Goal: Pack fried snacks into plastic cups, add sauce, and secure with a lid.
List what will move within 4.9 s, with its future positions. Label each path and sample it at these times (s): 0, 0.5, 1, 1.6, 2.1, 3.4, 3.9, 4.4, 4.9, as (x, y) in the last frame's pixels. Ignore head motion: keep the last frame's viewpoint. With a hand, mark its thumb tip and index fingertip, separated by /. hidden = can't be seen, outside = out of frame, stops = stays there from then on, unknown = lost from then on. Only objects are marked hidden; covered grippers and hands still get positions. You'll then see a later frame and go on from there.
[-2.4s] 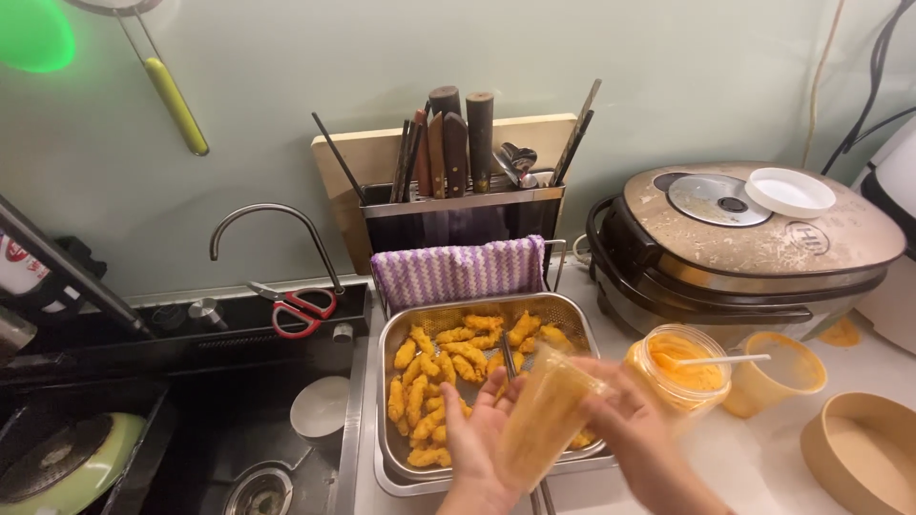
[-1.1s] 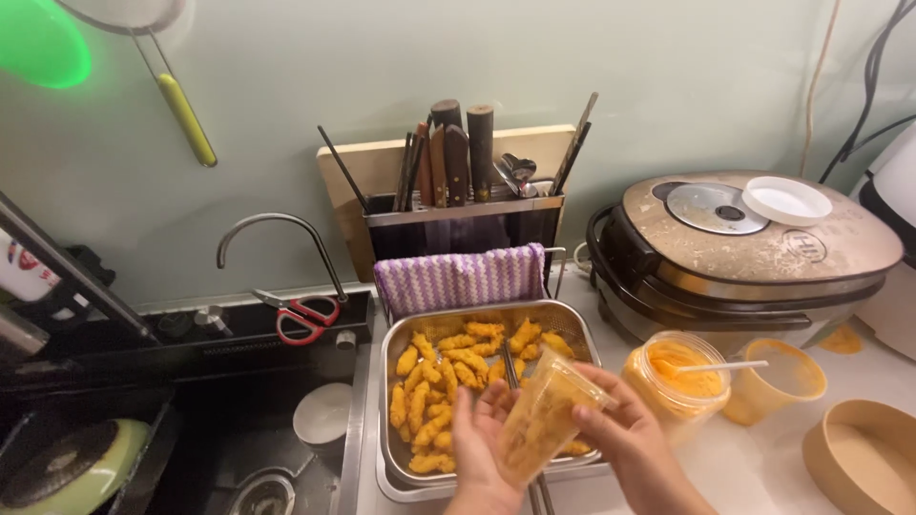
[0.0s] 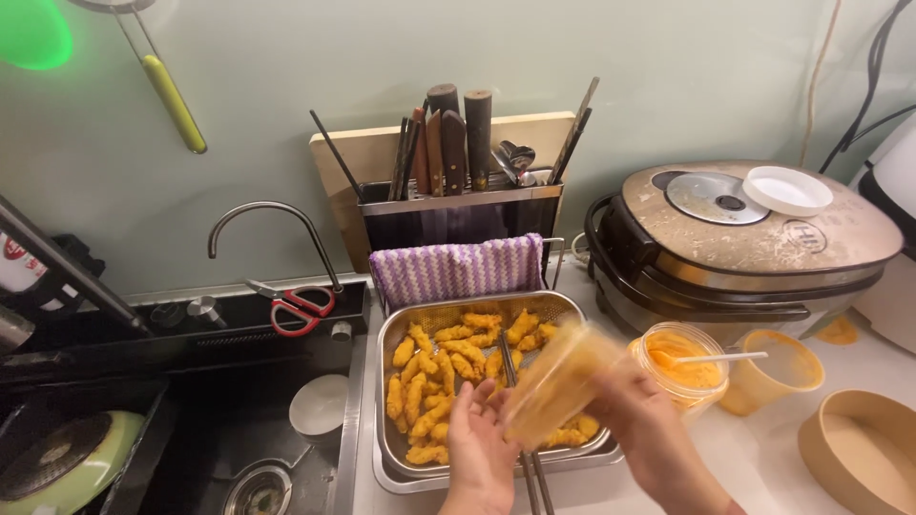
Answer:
clear plastic cup: (558, 386) (558, 390) (561, 405) (546, 411) (551, 407) (555, 393) (556, 400) (581, 376) (580, 373)
clear plastic cup lid: (594, 340) (594, 348) (601, 364) (577, 366) (583, 363) (592, 352) (592, 356) (619, 329) (618, 326)
left hand: (465, 383)/(495, 382) (493, 382)/(499, 374) (511, 390)/(564, 420) (443, 385)/(499, 381) (456, 378)/(502, 376) (475, 376)/(504, 379) (508, 384)/(558, 413) (437, 381)/(501, 377) (440, 388)/(499, 379)
right hand: (599, 374)/(586, 354) (601, 373)/(592, 356) (609, 395)/(591, 330) (596, 388)/(579, 359) (604, 383)/(581, 352) (601, 374)/(591, 350) (604, 398)/(588, 332) (616, 375)/(598, 343) (614, 369)/(596, 344)

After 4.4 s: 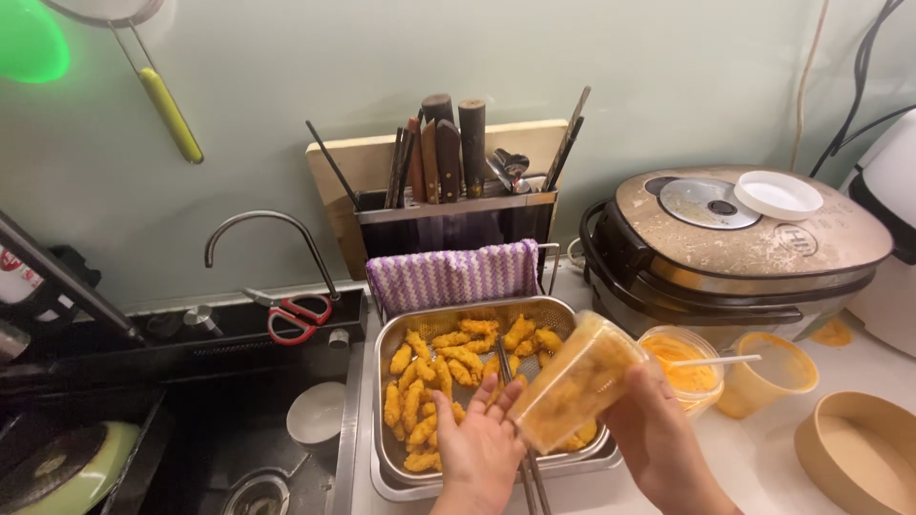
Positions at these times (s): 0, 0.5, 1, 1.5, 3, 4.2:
clear plastic cup: (575, 383) (574, 380) (574, 373) (570, 380) (551, 424) (551, 423)
clear plastic cup lid: (613, 336) (611, 333) (611, 331) (605, 339) (579, 374) (584, 383)
left hand: (433, 390)/(497, 385) (436, 397)/(495, 388) (439, 391)/(492, 385) (449, 387)/(492, 385) (439, 387)/(502, 380) (464, 392)/(535, 390)
right hand: (610, 382)/(592, 350) (608, 377)/(590, 352) (603, 373)/(591, 351) (602, 374)/(588, 352) (612, 390)/(594, 370) (608, 409)/(597, 375)

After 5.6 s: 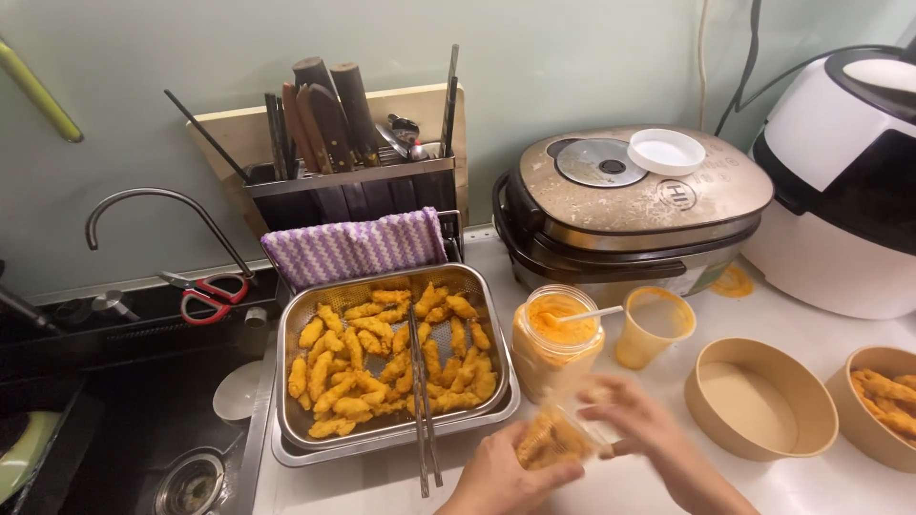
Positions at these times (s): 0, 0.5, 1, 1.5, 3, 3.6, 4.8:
clear plastic cup: (555, 433) (488, 406) (358, 394) (575, 423) (837, 331) (826, 321) (804, 312)
clear plastic cup lid: (578, 401) (591, 422) (555, 412) hidden hidden hidden hidden
pair of long dark chopsticks: (422, 401) (422, 401) (407, 404) (747, 257) outside outside outside
left hand: (579, 480)/(551, 445) (507, 459)/(481, 369) (378, 432)/(354, 362) (595, 473)/(588, 378) (836, 360)/(828, 303) (826, 353)/(812, 295) (803, 342)/(790, 284)
right hand: (597, 400)/(586, 373) (602, 415)/(612, 391) (427, 409)/(409, 390) (782, 222)/(693, 234) outside outside outside

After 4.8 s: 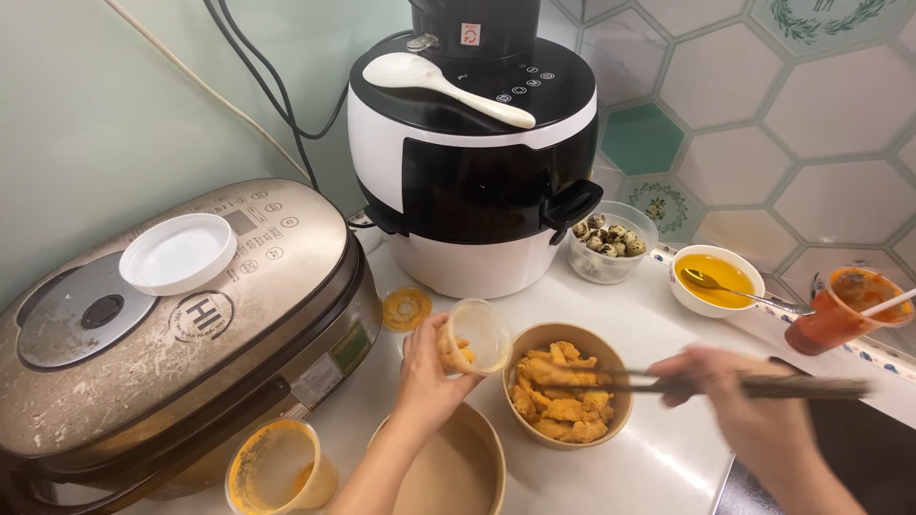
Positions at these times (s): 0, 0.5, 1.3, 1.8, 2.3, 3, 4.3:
clear plastic cup: (472, 340) (509, 371) (467, 350) (510, 368) (541, 379) (502, 364) (521, 377)
pair of long dark chopsticks: (694, 382) (687, 414) (736, 336) (723, 363) (647, 414) (732, 375) (681, 413)
left hand: (485, 374)/(449, 317) (521, 403)/(498, 334) (482, 391)/(461, 325) (513, 404)/(494, 331) (541, 414)/(528, 341) (509, 398)/(490, 332) (502, 408)/(509, 339)
right hand: (698, 353)/(667, 367) (642, 407)/(627, 393) (783, 288)/(731, 317) (735, 328)/(695, 347) (569, 393)/(577, 384) (742, 348)/(709, 357) (608, 435)/(596, 407)

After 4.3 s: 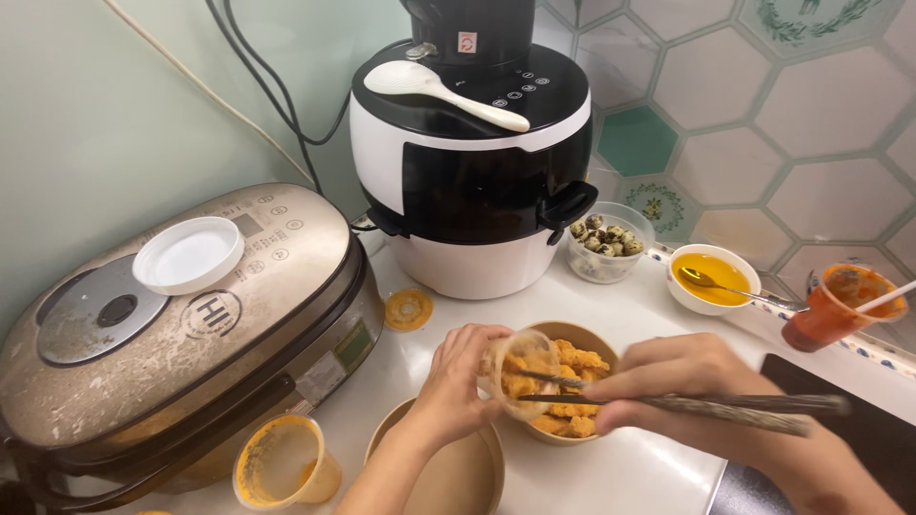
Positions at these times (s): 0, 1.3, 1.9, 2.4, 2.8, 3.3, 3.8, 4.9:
clear plastic cup: (520, 372) (498, 347) (492, 362) (541, 382) (481, 347) (486, 359) (505, 367) outside
pair of long dark chopsticks: (673, 402) (712, 353) (703, 338) (635, 406) (752, 360) (784, 332) (602, 321) outside
brown paper bowl of fried snacks: (564, 383) (564, 383) (564, 383) (564, 383) (564, 383) (564, 383) (548, 369) outside
left hand: (502, 402)/(508, 334) (504, 387)/(484, 318) (493, 392)/(474, 327) (546, 418)/(530, 338) (492, 386)/(471, 320) (503, 377)/(489, 330) (520, 368)/(511, 340) outside
right hand: (603, 424)/(592, 397) (674, 329)/(649, 346) (652, 329)/(639, 327) (567, 408)/(562, 394) (770, 328)/(711, 351) (776, 281)/(724, 311) (596, 333)/(585, 337) outside

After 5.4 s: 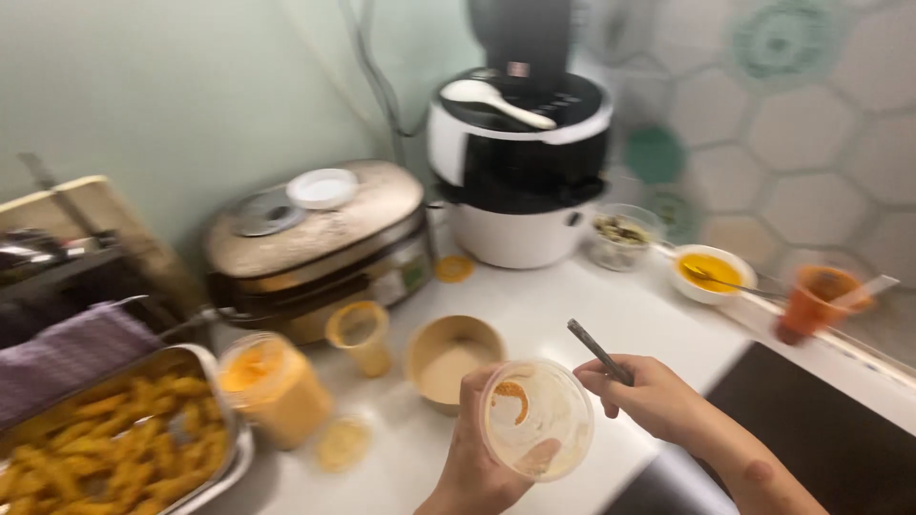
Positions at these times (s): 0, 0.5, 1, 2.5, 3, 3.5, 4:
clear plastic cup: (534, 419) (339, 308) (208, 275) (46, 507) outside (20, 514) (19, 507)
pair of long dark chopsticks: (608, 363) (472, 324) (462, 294) (149, 388) (148, 405) (171, 388) (145, 369)
left hand: (553, 445)/(509, 373) (336, 334)/(314, 290) (225, 296)/(207, 260) outside/(35, 484) outside/(17, 496) outside/(18, 496) outside/(12, 489)
right hand: (584, 379)/(582, 383) (425, 314)/(433, 317) (445, 213)/(424, 242) (119, 392)/(128, 395) (115, 405)/(133, 408) (149, 381)/(157, 393) (132, 345)/(132, 370)

